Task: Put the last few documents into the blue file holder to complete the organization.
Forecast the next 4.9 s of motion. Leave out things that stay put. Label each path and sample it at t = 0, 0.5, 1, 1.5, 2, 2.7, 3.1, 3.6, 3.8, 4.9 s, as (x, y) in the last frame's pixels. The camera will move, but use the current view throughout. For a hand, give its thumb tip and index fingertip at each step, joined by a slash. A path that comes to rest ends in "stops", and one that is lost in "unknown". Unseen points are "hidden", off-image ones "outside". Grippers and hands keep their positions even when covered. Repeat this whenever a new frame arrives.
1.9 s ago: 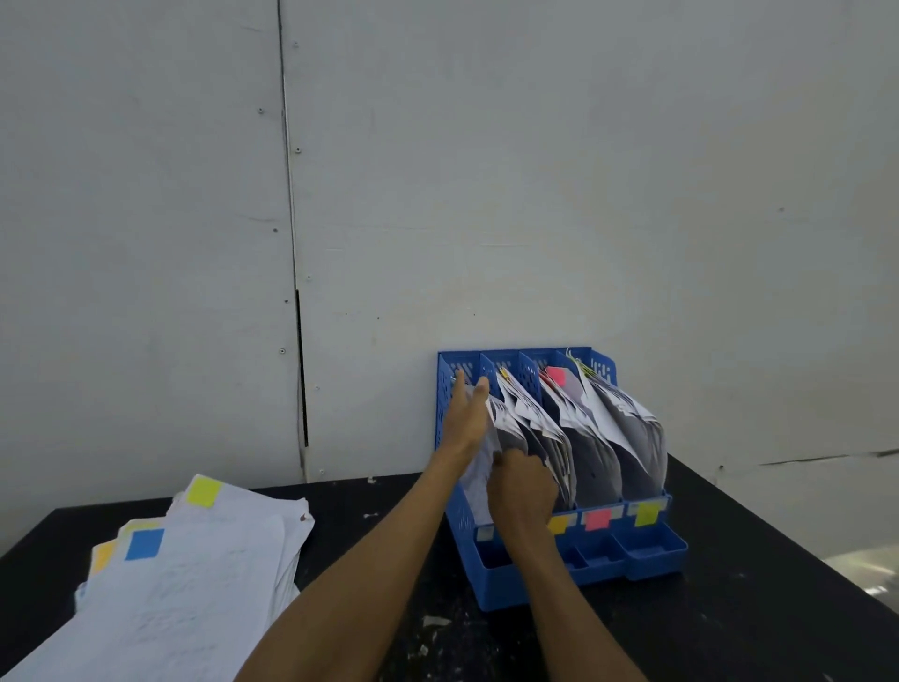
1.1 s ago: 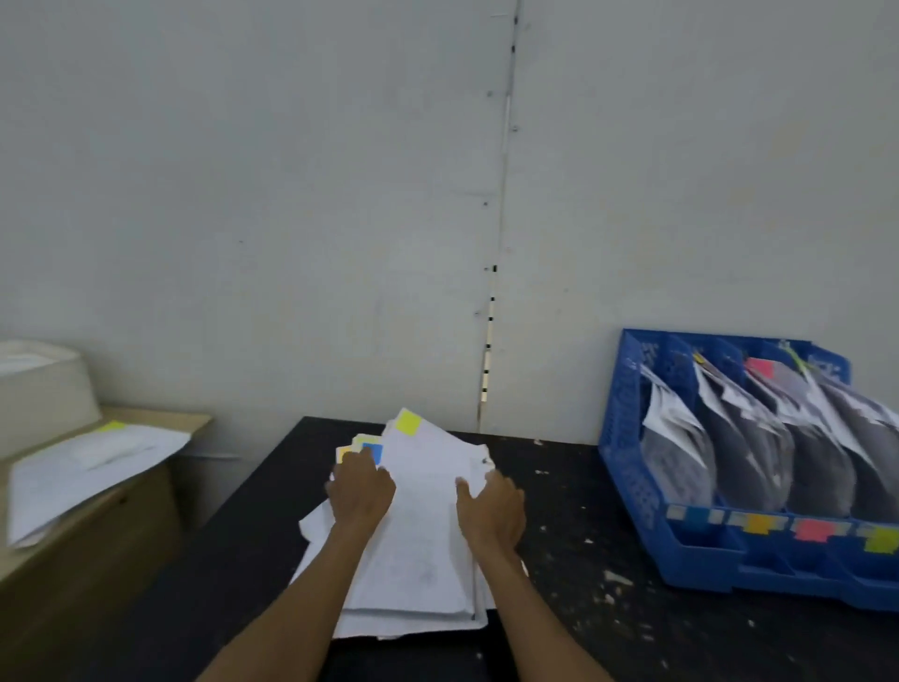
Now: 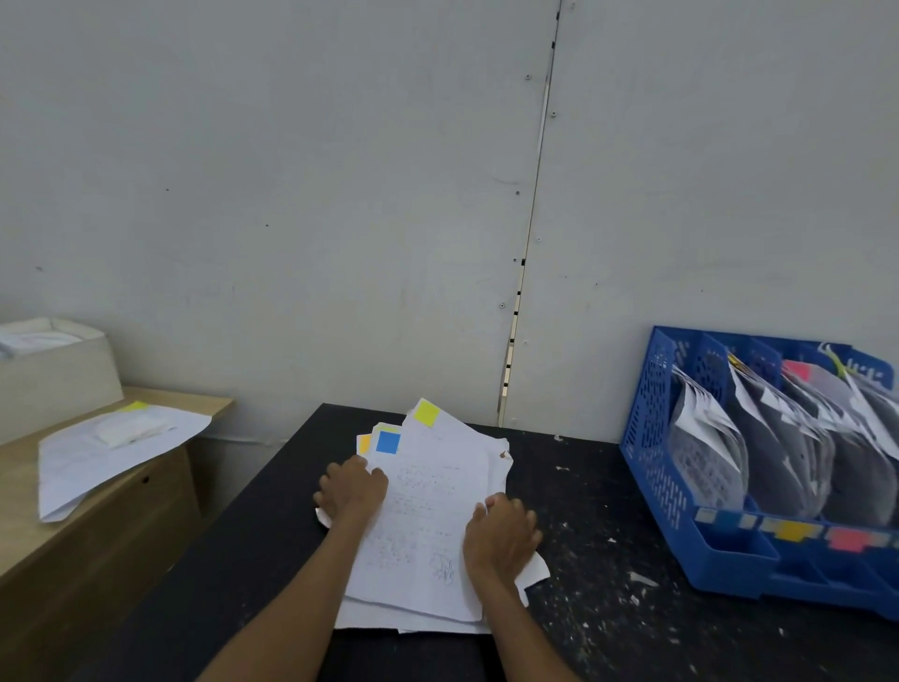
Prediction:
handwritten document with blue tab: (419, 527) (423, 528) (424, 520) (557, 448) (745, 378) (711, 420) (713, 437) stops
diagram document with blue tab: hidden hidden hidden (426, 511) (426, 511) (426, 511) (426, 511) (426, 511) (426, 511) (529, 461)
left hand: (371, 471)/(360, 464) (378, 455)/(368, 445) (384, 434)/(385, 438) (510, 375)/(492, 356) (756, 397)/(768, 425) (723, 357)/(725, 377) (624, 381)/(632, 382) (381, 476)/(367, 470) (379, 477)/(365, 473) (508, 436)/(503, 435)
right hand: (484, 500)/(485, 501) (489, 500)/(487, 500) (480, 493)/(505, 482) (612, 434)/(605, 434) (770, 430)/(776, 416) (739, 455)/(732, 472) (687, 419)/(733, 396) (463, 494)/(484, 503) (463, 498)/(484, 508) (596, 441)/(587, 442)

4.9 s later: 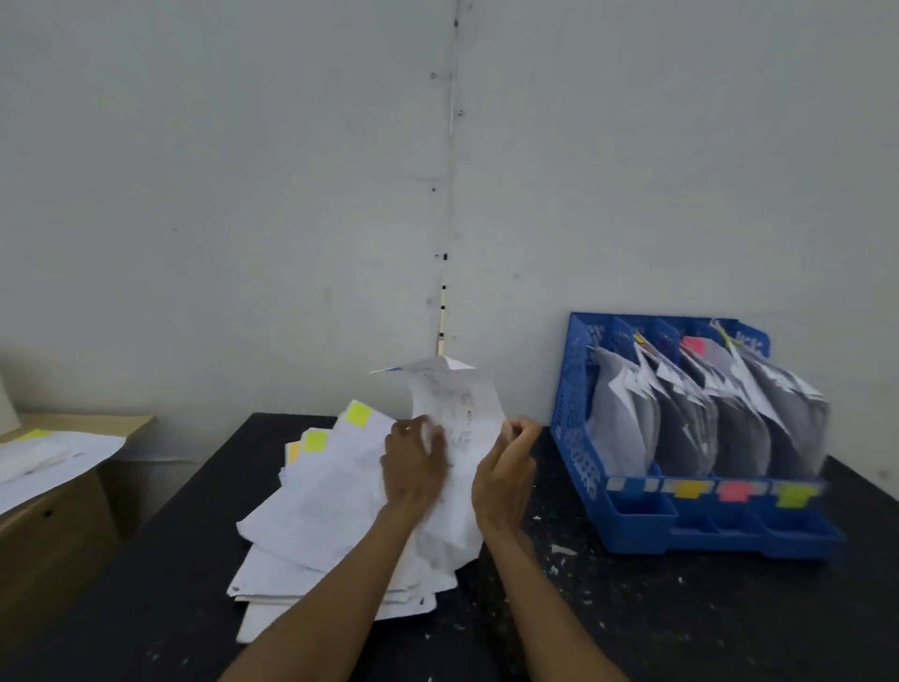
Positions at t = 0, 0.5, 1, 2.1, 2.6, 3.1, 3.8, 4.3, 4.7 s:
diagram document with blue tab: (455, 450) (628, 376) (635, 388) (620, 425) (620, 425) (620, 425) (620, 425) hidden hidden
stamped text document with yellow tab: (334, 495) (334, 495) (334, 495) (334, 495) (334, 495) (357, 495) (377, 449) (563, 396) (691, 375)
left hand: (437, 428)/(434, 428) (643, 356)/(659, 366) (631, 336)/(612, 348) (364, 458)/(348, 441) (284, 496)/(283, 483) (281, 484)/(290, 481) (299, 464)/(305, 460) (501, 410)/(497, 400) (594, 390)/(592, 375)
right hand: (512, 425)/(505, 427) (674, 402)/(684, 397) (657, 417)/(657, 425) (456, 462)/(459, 475) (404, 486)/(416, 492) (412, 483)/(430, 474) (409, 469)/(414, 486) (579, 428)/(580, 433) (713, 415)/(707, 419)

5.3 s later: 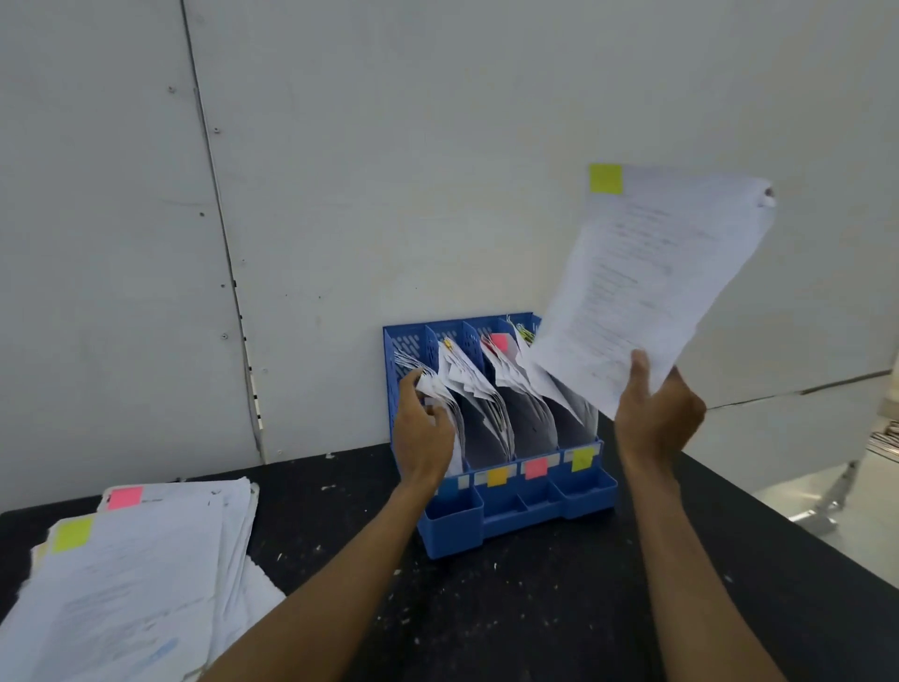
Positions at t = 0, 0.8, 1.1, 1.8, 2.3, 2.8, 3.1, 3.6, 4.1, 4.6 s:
stamped text document with yellow tab: (649, 284) (603, 339) (580, 362) (633, 326) (584, 338) (624, 327) (576, 344) (549, 363) (555, 366) (553, 333)
left hand: (435, 403)/(424, 370) (549, 405)/(540, 371) (534, 408)/(529, 376) (520, 409)/(514, 375) (517, 409)/(512, 376) (519, 409)/(513, 375) (520, 407)/(515, 373) (518, 398)/(513, 365) (491, 402)/(486, 368) (288, 482)/(277, 452)
right hand: (641, 351)/(645, 351) (616, 377)/(618, 378) (583, 392)/(585, 396) (605, 366)/(622, 375) (588, 374)/(592, 378) (598, 375)/(605, 372) (583, 393)/(594, 403) (569, 377)/(579, 395) (569, 396)/(568, 417) (458, 395)/(471, 377)

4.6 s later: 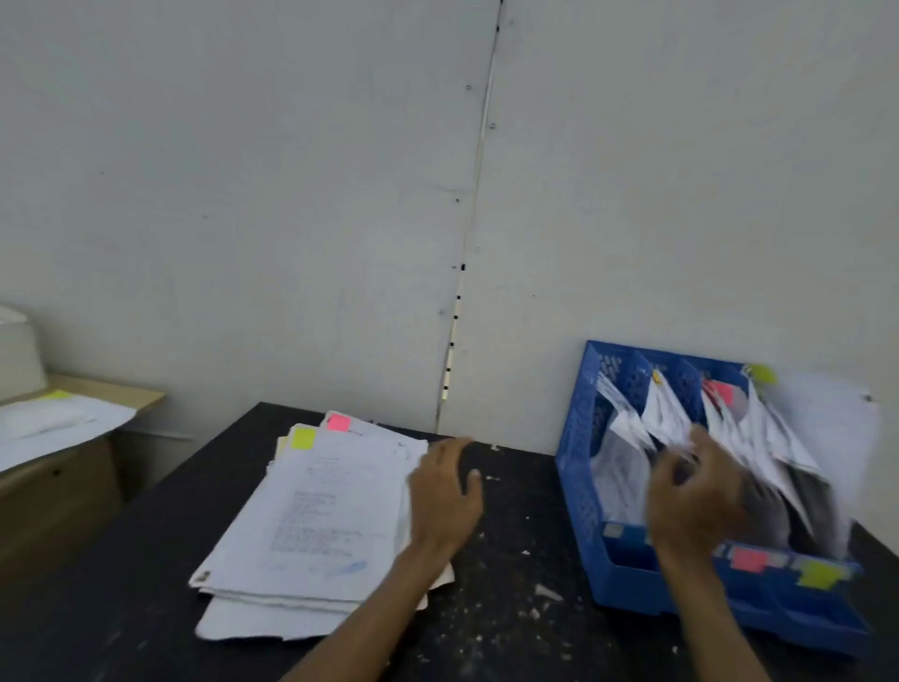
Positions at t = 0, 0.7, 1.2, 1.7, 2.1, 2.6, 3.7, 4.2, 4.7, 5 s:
stamped text document with yellow tab: (320, 513) (320, 513) (327, 518) (413, 437) (722, 434) outside outside (889, 457) (811, 434) (810, 450)
left hand: (476, 472)/(471, 440) (249, 511)/(238, 482) (241, 513)/(252, 489) (241, 502)/(249, 478) (514, 479)/(529, 462) (810, 488)/(807, 483) (806, 427)/(813, 438) (808, 393)/(810, 408) (808, 377)/(791, 372) (812, 367)/(782, 341)
right hand: (685, 451)/(700, 435) (353, 512)/(378, 517) (381, 513)/(385, 521) (472, 463)/(462, 461) (881, 483)/(855, 472) outside outside outside (823, 516)/(821, 504) (801, 509)/(803, 511)

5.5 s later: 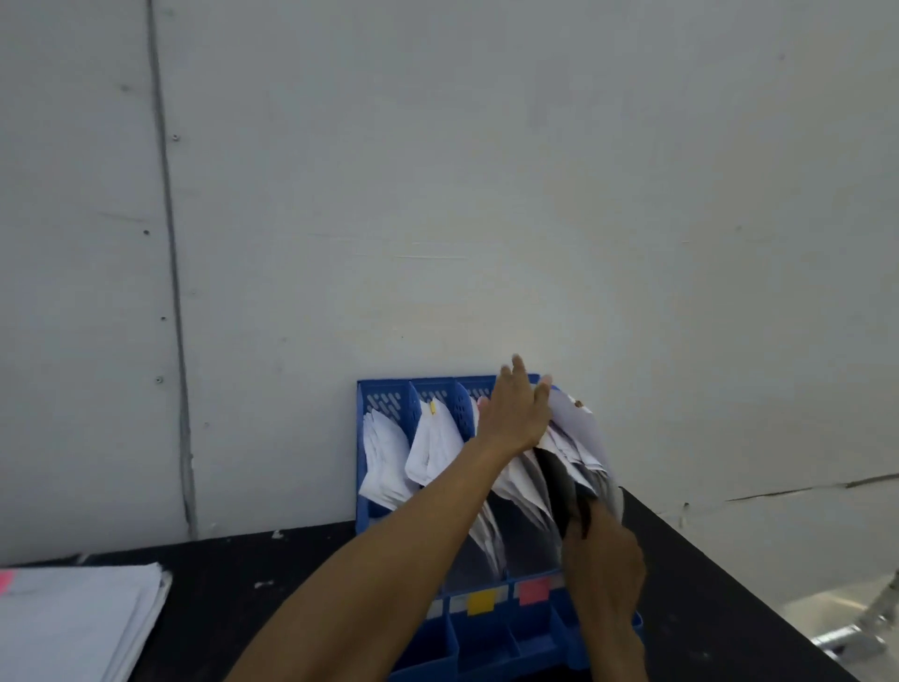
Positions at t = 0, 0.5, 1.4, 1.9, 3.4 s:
stamped text document with yellow tab: (562, 464) (508, 465) hidden hidden hidden
stamped text document with yellow tab: (63, 633) (63, 633) (63, 633) outside (39, 604)
left hand: (547, 379)/(515, 357) (77, 493)/(100, 473) outside outside (65, 592)/(81, 535)
right hand: (584, 508)/(580, 517) (337, 511)/(341, 504) outside outside (168, 581)/(157, 590)

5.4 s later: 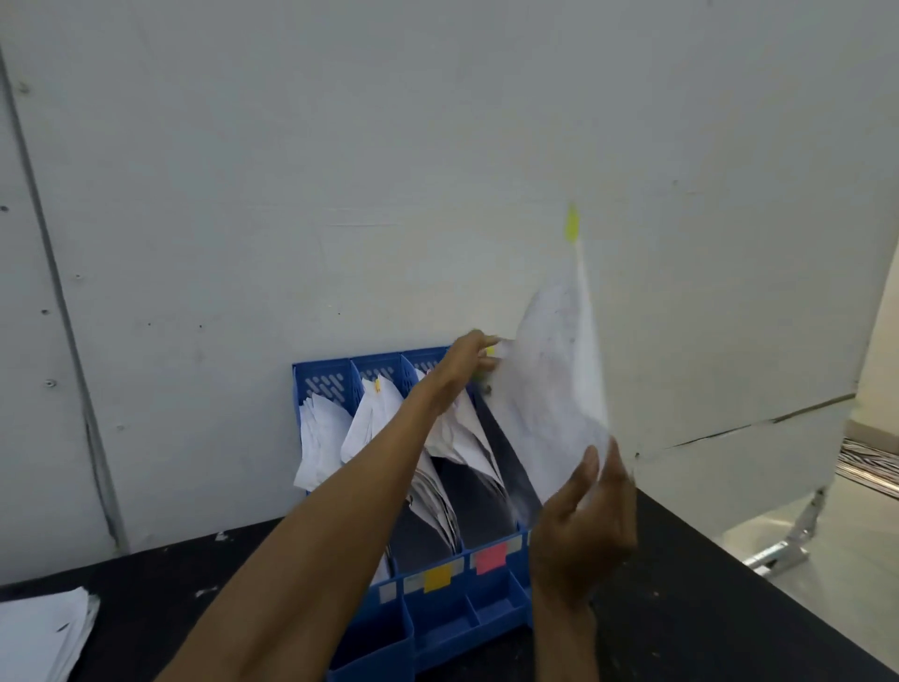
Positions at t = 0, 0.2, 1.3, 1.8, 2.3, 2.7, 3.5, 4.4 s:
stamped text document with yellow tab: hidden (529, 414) (510, 444) (518, 431) (488, 414) stops
map document with yellow tab: (31, 640) (31, 640) (31, 640) (31, 640) (31, 640) (31, 640) outside outside

